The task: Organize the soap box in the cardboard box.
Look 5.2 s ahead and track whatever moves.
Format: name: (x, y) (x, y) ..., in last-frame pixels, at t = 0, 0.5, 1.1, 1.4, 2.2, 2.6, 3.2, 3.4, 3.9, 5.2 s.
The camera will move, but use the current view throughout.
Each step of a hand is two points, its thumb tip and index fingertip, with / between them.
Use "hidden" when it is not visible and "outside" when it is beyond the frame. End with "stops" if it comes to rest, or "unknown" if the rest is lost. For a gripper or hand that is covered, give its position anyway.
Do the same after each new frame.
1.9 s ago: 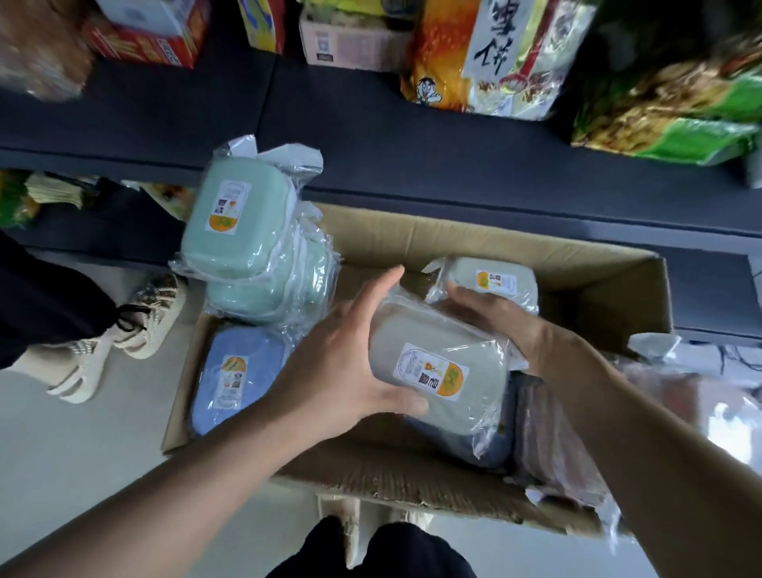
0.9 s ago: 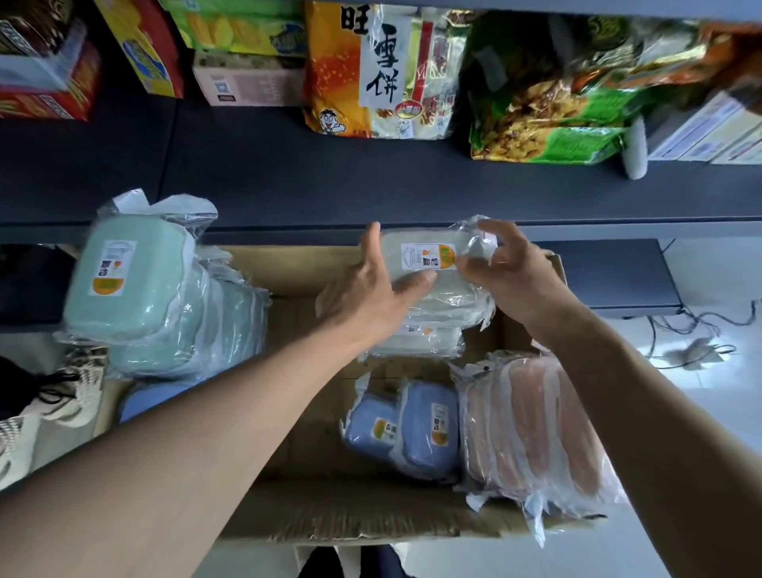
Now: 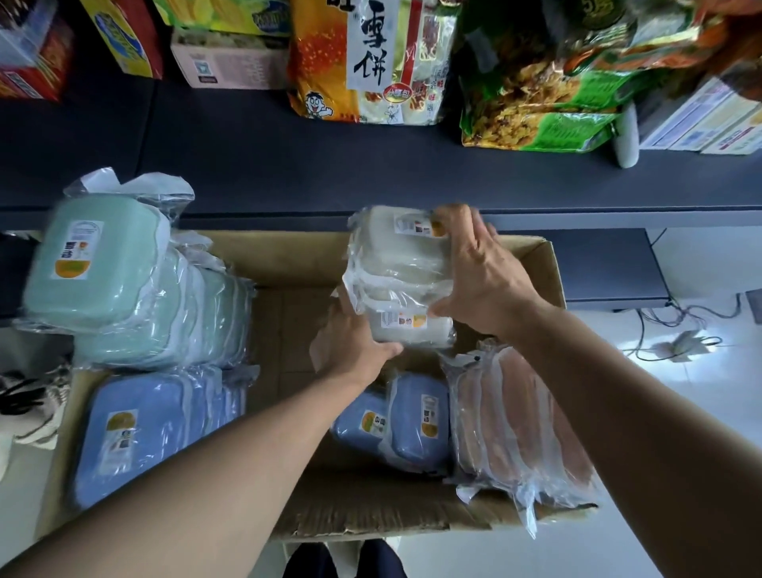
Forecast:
wrapped blue soap box: (362, 422) (362, 422) (362, 422) (362, 422) (359, 423) (353, 432) (287, 433) (283, 442) (273, 442) (233, 445)
wrapped blue soap box: (419, 418) (419, 418) (419, 418) (419, 418) (415, 432) (412, 433) (347, 424) (337, 433) (323, 433) (331, 431)
left hand: (401, 341)/(362, 300) (400, 312)/(363, 286) (355, 323)/(334, 260) (319, 338)/(307, 280) (335, 449)/(344, 380) (333, 457)/(344, 389) (269, 428)/(289, 374) (273, 424)/(300, 376) (258, 434)/(279, 382) (176, 474)/(193, 408)
right hand: (429, 307)/(436, 211) (440, 297)/(423, 197) (434, 308)/(445, 206) (409, 334)/(424, 238) (412, 396)/(389, 373) (417, 424)/(385, 385) (336, 405)/(344, 370) (339, 413)/(328, 373) (333, 414)/(319, 379) (318, 425)/(338, 378)

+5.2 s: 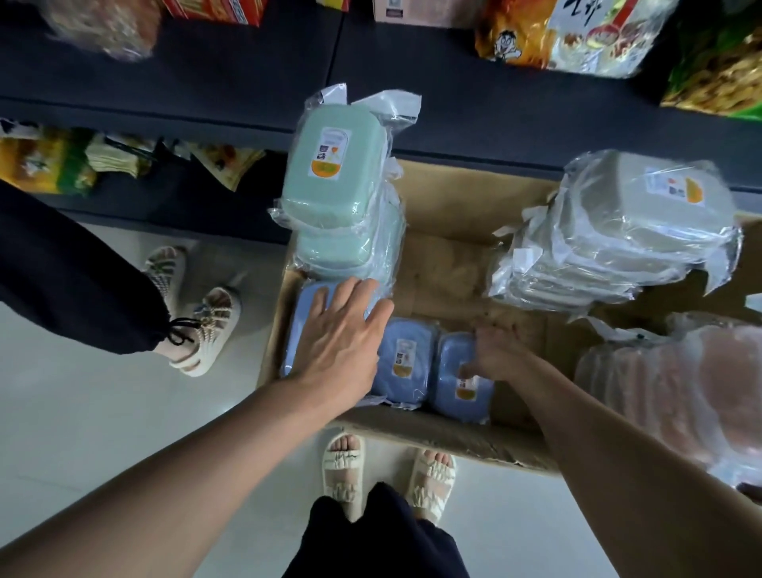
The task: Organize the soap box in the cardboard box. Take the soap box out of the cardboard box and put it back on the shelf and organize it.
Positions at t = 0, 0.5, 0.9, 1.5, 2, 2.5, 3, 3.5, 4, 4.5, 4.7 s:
wrapped blue soap box: (462, 377) (418, 363) stops
wrapped mint green soap box: (335, 164) (335, 164) (335, 164) (335, 164) (340, 158) (235, 140) (209, 170) (33, 14) hidden hidden hidden
wrapped mint green soap box: (339, 242) (339, 242) (339, 242) (339, 242) (339, 242) (339, 242) (331, 198) outside hidden hidden hidden
left hand: (352, 374)/(372, 320) (354, 373)/(354, 303) (362, 345)/(359, 279) (353, 227)/(332, 138) (377, 205)/(312, 131) (270, 179)/(187, 109) (227, 200)/(150, 132) (48, 88)/outside unknown
right hand: (454, 367)/(472, 329) (430, 343)/(431, 319) (418, 346)/(439, 300) (419, 254)/(438, 210) (432, 255)/(454, 207) (319, 210)/(371, 149) (309, 226)/(370, 159) (265, 54)/outside unknown

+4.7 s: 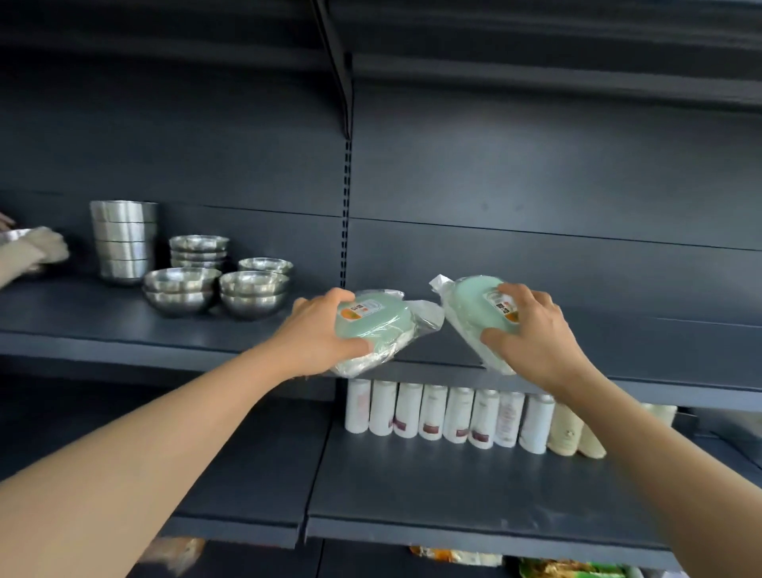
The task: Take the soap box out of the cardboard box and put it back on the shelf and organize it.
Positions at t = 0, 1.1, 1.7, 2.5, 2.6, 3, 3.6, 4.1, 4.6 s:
wrapped mint green soap box: (373, 324) (394, 297) stops
wrapped mint green soap box: (485, 311) (417, 267) (385, 270) (394, 275) stops
left hand: (371, 341)/(357, 290) (373, 288)/(370, 257) (351, 286)/(352, 254) (394, 418)/(401, 388) (395, 485)/(401, 450) outside outside outside outside
right hand: (482, 329)/(496, 284) (424, 281)/(425, 252) (405, 282)/(393, 254) (449, 465)/(439, 430) (451, 523)/(439, 483) outside outside outside outside

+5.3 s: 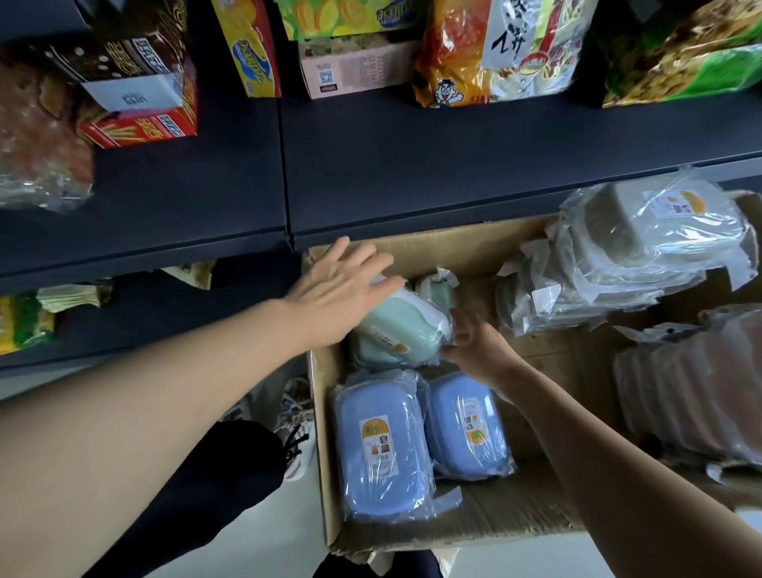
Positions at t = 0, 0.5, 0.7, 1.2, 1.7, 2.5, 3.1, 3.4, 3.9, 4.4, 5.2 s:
wrapped mint green soap box: (400, 324) (420, 319) (424, 320) (405, 286) (430, 304) hidden hidden hidden hidden hidden hidden
wrapped mint green soap box: (436, 294) (440, 305) (441, 309) (444, 318) (454, 330) hidden hidden hidden hidden hidden hidden
left hand: (330, 316)/(384, 281) (383, 320)/(424, 263) (384, 317)/(440, 272) (390, 330)/(363, 247) (398, 327)/(364, 226) unknown
right hand: (436, 356)/(438, 318) (465, 338)/(458, 337) (473, 350)/(459, 332) (429, 328)/(452, 334) (442, 330)/(480, 339) unknown

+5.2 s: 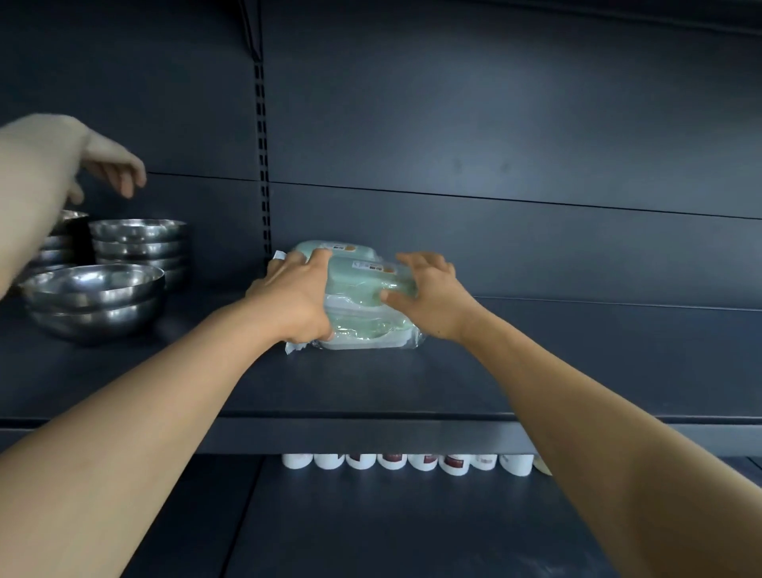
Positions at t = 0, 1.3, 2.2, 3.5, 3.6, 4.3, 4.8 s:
left hand: (328, 335)/(324, 251) outside outside outside outside outside outside
right hand: (382, 287)/(397, 251) outside outside outside outside outside outside

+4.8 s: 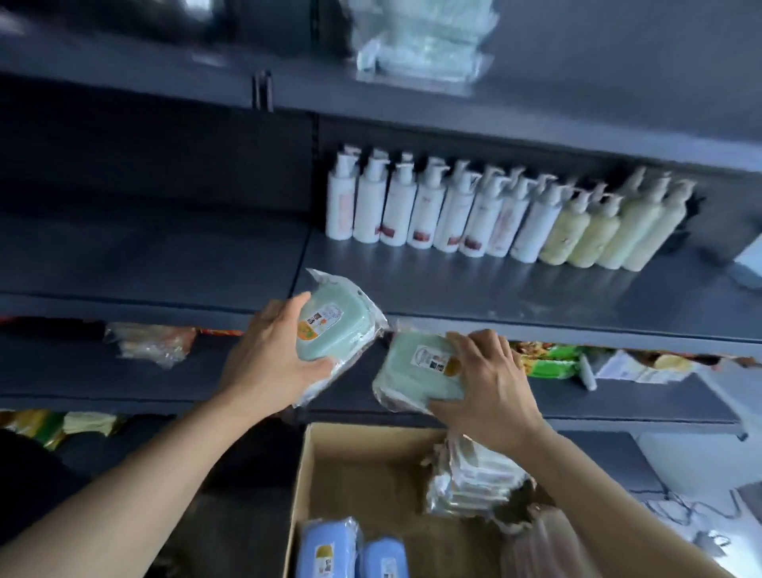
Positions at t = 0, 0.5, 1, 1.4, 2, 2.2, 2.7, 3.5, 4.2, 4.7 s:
wrapped blue soap box: (327, 553) (327, 553) (327, 553) (327, 553) (327, 553) (327, 553) (327, 553) (327, 553) (334, 543) (334, 515)
wrapped mint green soap box: (333, 323) (413, 43) outside (443, 41) (421, 45) (421, 45) (421, 45) hidden hidden hidden
wrapped mint green soap box: (426, 372) (607, 122) outside outside outside outside outside hidden hidden hidden
left hand: (331, 355)/(311, 287) (413, 92)/outside (473, 16)/outside (436, 57)/(440, 1) (378, 30)/outside (382, 33)/outside (401, 221)/(392, 172) (338, 529)/(319, 497) (348, 570)/(318, 505) (342, 536)/(320, 484)
right hand: (426, 404)/(442, 331) (585, 181)/(621, 71) (639, 19)/outside outside outside outside (478, 227)/(475, 193) (412, 530)/(413, 510) outside/(408, 540) (376, 576)/(411, 525)

